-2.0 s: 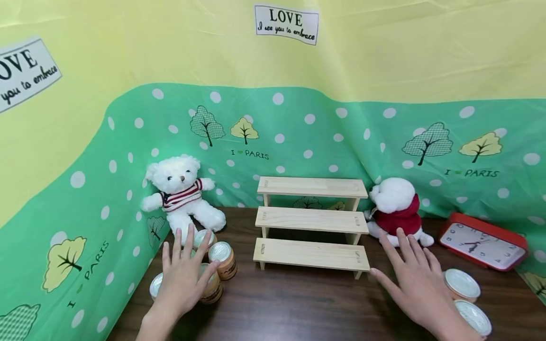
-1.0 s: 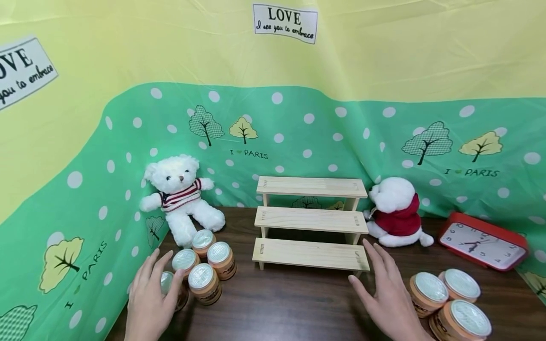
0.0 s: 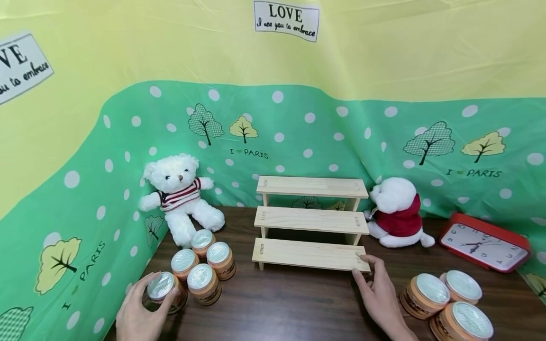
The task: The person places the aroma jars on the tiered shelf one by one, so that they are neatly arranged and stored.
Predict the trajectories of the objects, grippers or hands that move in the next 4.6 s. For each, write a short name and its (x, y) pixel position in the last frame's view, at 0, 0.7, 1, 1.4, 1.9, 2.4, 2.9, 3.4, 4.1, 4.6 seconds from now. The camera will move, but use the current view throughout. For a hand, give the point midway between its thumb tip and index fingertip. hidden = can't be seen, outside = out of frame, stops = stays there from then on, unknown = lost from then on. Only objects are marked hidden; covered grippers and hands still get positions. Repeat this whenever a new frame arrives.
orange aroma jar with silver lid: (166, 293) (167, 291) (167, 292) (167, 292) (165, 293) (151, 290) (168, 279) (203, 271) (263, 282) (299, 280)
left hand: (174, 283) (171, 284) (170, 286) (169, 287) (167, 289) (153, 283) (169, 273) (207, 264) (275, 278) (311, 276)

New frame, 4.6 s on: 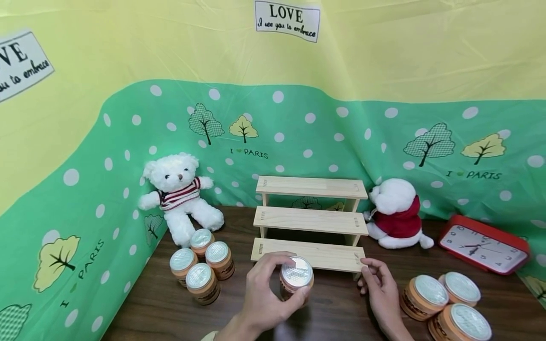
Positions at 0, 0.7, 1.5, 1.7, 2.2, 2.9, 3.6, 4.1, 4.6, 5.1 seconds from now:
orange aroma jar with silver lid: (297, 280) (307, 256) (325, 229) (328, 220) (328, 203) (330, 179) (322, 176) (325, 174) (325, 174) (336, 172)
left hand: (309, 277) (320, 248) (340, 220) (343, 212) (343, 193) (343, 169) (337, 167) (339, 168) (329, 173) (339, 183)

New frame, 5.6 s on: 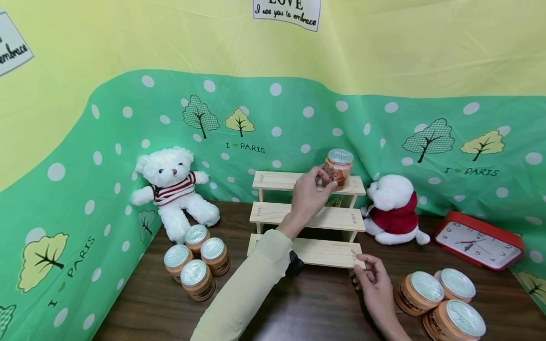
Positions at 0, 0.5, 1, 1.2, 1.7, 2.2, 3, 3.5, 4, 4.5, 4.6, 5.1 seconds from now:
left hand: (340, 182) (341, 183) (340, 186) (342, 189) (345, 206) (350, 224) (329, 251) (314, 261) (286, 265) (253, 265) (248, 264) (224, 268)

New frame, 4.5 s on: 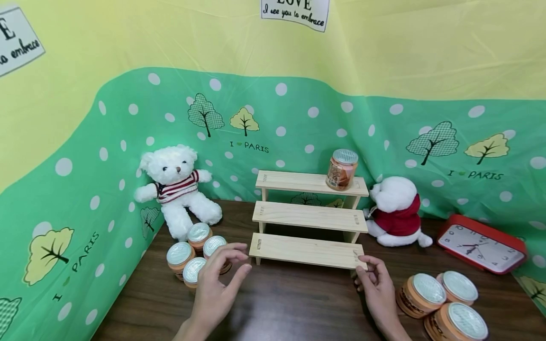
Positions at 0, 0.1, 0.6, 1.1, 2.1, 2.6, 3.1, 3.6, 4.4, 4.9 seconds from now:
orange aroma jar with silver lid: (197, 277) (197, 277) (197, 277) (197, 277) (201, 277) (200, 278) (204, 283) (213, 286) (213, 286) (219, 287)
left hand: (256, 264) (251, 263) (227, 266) (211, 270) (205, 279) (206, 280) (209, 287) (219, 292) (221, 291) (228, 289)

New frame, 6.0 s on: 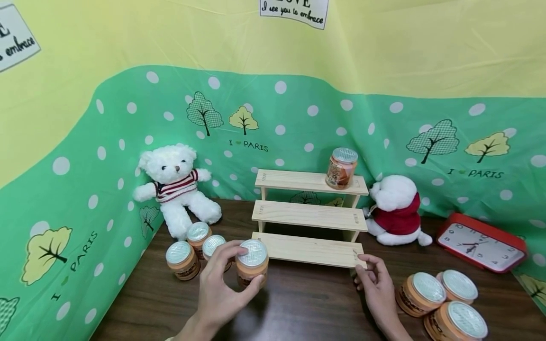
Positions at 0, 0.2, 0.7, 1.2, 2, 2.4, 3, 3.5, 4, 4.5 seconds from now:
orange aroma jar with silver lid: (253, 262) (260, 259) (276, 241) (288, 229) (297, 203) (304, 190) (301, 181) (303, 180) (306, 176) (308, 171)
left hand: (262, 264) (270, 259) (286, 240) (300, 226) (309, 199) (315, 187) (313, 176) (315, 174) (319, 171) (321, 166)

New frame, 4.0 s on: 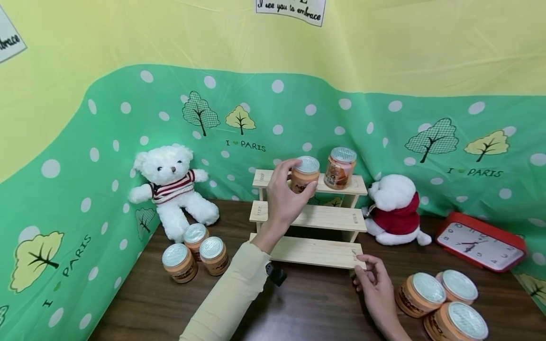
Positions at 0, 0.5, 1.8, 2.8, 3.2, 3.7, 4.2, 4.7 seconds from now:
orange aroma jar with silver lid: (305, 176) (307, 171) (310, 164) stops
left hand: (317, 171) (319, 166) (322, 159) (327, 180) (332, 196) (319, 216) (292, 232) (274, 238)

